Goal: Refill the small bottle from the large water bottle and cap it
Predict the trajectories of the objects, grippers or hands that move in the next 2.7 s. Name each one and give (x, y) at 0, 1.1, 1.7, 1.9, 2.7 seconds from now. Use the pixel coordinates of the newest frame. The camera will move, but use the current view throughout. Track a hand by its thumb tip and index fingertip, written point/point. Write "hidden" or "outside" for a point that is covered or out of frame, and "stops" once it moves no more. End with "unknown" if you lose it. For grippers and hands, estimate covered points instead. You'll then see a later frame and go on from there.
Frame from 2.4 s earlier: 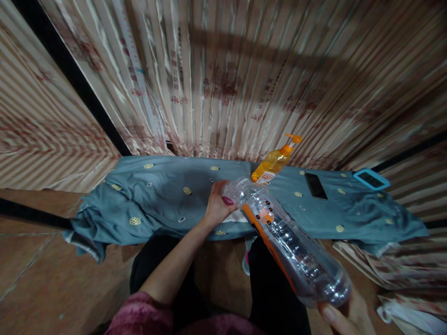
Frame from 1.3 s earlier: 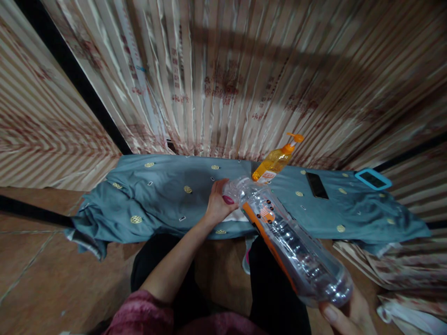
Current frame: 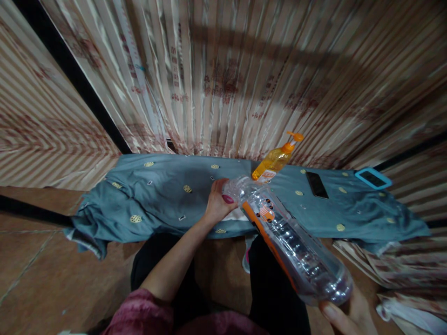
right hand: (313, 295)/(311, 255) (315, 293)/(312, 255) (315, 294)/(310, 256) (311, 293)/(313, 254) (322, 287)/(313, 254)

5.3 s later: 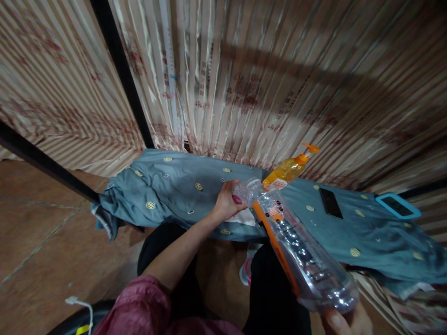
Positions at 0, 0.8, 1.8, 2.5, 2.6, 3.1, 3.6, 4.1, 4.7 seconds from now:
right hand: (316, 296)/(319, 267) (323, 294)/(320, 264) (324, 294)/(321, 263) (324, 295)/(319, 263) (325, 294)/(320, 262) (325, 294)/(320, 263) (321, 294)/(314, 265) (321, 296)/(312, 270) (320, 298)/(312, 266)

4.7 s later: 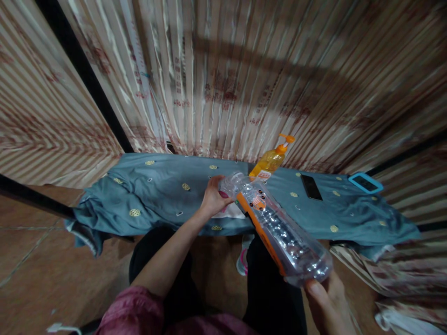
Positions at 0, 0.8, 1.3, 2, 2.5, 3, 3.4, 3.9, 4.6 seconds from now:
right hand: (303, 275)/(296, 248) (304, 270)/(298, 246) (306, 271)/(299, 245) (311, 269)/(299, 246) (307, 271)/(299, 246) (308, 270)/(300, 247) stops

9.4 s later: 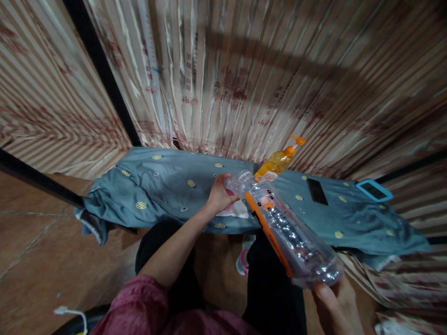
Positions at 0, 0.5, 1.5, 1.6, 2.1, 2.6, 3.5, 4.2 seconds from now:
right hand: (315, 270)/(308, 246) (312, 270)/(307, 245) (313, 270)/(307, 246) (312, 272)/(307, 246) (314, 271)/(306, 247) (306, 274)/(306, 251) (317, 274)/(307, 246) (315, 275)/(309, 248)

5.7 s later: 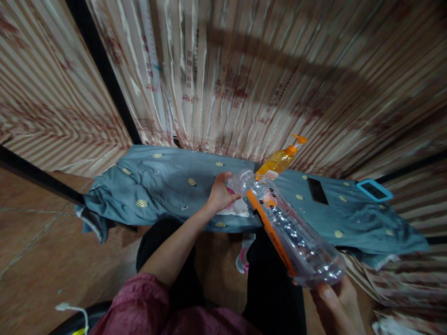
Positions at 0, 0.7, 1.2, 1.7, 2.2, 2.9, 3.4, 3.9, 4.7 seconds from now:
right hand: (318, 273)/(307, 251) (315, 272)/(309, 247) (314, 275)/(309, 248) stops

